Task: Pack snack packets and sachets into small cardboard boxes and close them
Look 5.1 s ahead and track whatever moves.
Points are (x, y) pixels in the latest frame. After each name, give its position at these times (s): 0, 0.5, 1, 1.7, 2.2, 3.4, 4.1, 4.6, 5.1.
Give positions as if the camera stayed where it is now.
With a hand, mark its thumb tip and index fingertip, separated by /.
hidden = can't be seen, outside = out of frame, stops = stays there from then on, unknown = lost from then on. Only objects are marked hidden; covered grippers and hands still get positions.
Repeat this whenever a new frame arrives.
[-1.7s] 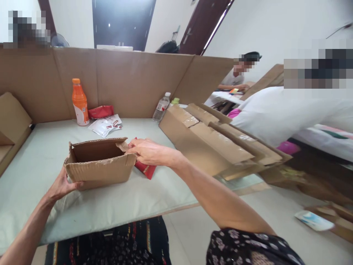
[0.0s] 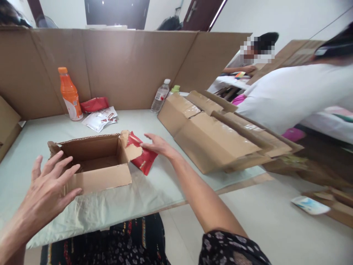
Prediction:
small cardboard box with taped flaps: (95, 162) (96, 165) (91, 177) (97, 169) (95, 169) (99, 170) (98, 167) (97, 169) (93, 171)
red snack packet: (142, 155) (164, 134) (82, 152) (88, 168) (103, 166) stops
white printed sachet: (95, 122) (95, 122) (95, 122) (95, 122) (95, 122) (91, 129) (102, 132) (122, 136) (96, 160)
left hand: (80, 186)/(80, 167) (80, 189)/(74, 168) (79, 189)/(51, 161) (76, 171)/(84, 166) (98, 190)/(98, 169) (97, 192)/(94, 175) (98, 191)/(94, 172) (97, 191)/(92, 175) (92, 183)/(91, 159)
right hand: (142, 144)/(142, 139) (170, 131)/(181, 143) (95, 154)/(97, 159) (91, 170)/(96, 177) (118, 119)/(114, 122) (96, 132)/(99, 132) unknown

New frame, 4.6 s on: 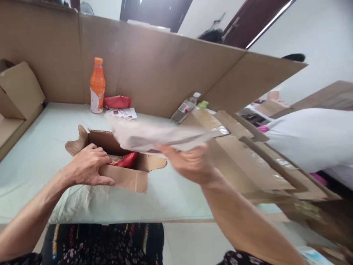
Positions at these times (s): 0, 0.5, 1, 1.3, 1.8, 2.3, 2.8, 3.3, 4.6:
small cardboard box with taped flaps: (116, 162) (112, 164) (115, 159) (116, 161) (118, 159) (118, 158) (117, 159) (116, 159) (121, 155)
white printed sachet: (160, 135) (114, 153) stops
white printed sachet: (124, 113) (124, 113) (124, 113) (121, 113) (125, 125) (200, 102) (112, 149) hidden (117, 148)
left hand: (114, 183)/(110, 167) (112, 174)/(114, 151) (114, 174)/(112, 158) (113, 174)/(114, 157) (113, 172)/(115, 155) (117, 173)/(113, 159) (115, 173)/(109, 163) (115, 174)/(110, 163) (93, 178)/(102, 152)
right hand: (155, 143)/(146, 142) (121, 156)/(118, 162) (140, 121)/(133, 124) (128, 115)/(130, 116) (131, 124)/(131, 123) (196, 127)/(194, 125) (138, 152)/(131, 153) unknown

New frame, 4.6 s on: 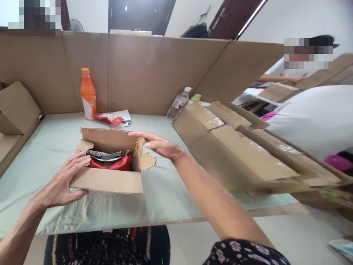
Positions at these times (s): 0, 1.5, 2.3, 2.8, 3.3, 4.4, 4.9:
small cardboard box with taped flaps: (110, 160) (111, 160) (144, 145) (178, 121) (179, 125) stops
small cardboard box with frayed edges: (18, 108) (18, 108) (18, 108) (18, 108) (18, 108) (61, 137) (102, 162)
left hand: (86, 186)/(92, 159) (89, 157)/(90, 149) (96, 158)/(92, 147) (108, 172)/(108, 165) (113, 182)/(114, 172) (30, 141)/(30, 144) (60, 180)/(59, 172)
right hand: (141, 144)/(126, 136) (129, 180)/(124, 155) (156, 156)/(154, 139) (178, 123)/(185, 118) (143, 143)/(142, 138) (119, 153)/(119, 150) unknown

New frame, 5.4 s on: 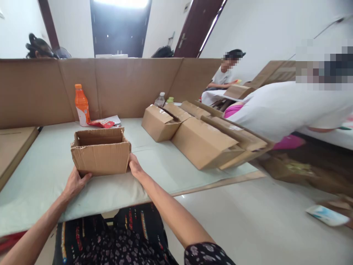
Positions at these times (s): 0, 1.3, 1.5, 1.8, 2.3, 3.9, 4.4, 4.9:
small cardboard box with frayed edges: (101, 152) (97, 147) (99, 149) (100, 148) (100, 149) (100, 146) stops
left hand: (90, 172)/(84, 162) (84, 168)/(80, 167) (84, 169)/(81, 167) (84, 169)/(82, 167) (84, 173)/(82, 165) (84, 168)/(81, 165) (83, 167)/(80, 165) (83, 165)/(76, 154)

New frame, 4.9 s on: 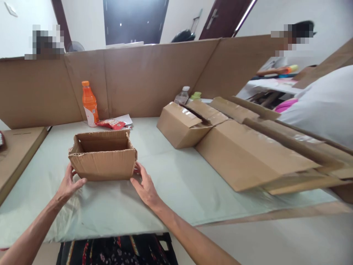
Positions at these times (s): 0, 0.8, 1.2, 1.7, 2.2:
small cardboard box with frayed edges: (103, 156) (107, 158) (113, 159) (116, 160) hidden
red snack packet: (112, 124) (112, 124) (112, 124) (106, 126) (130, 85)
left hand: (86, 176)/(80, 160) (90, 178)/(89, 165) (93, 180)/(91, 163) (94, 182)/(91, 163) unknown
right hand: (132, 178)/(134, 162) (130, 181)/(128, 176) (142, 155)/(141, 154) (113, 131)/(112, 127) (143, 103)/(145, 100)

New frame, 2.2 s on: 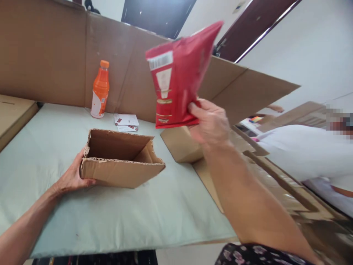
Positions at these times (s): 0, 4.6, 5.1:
red snack packet: (179, 79) (127, 162) (127, 162)
white printed sachet: (127, 128) (115, 127) (141, 117)
right hand: (180, 106)/(181, 103) (121, 133)/(117, 131) (141, 125)/(136, 122)

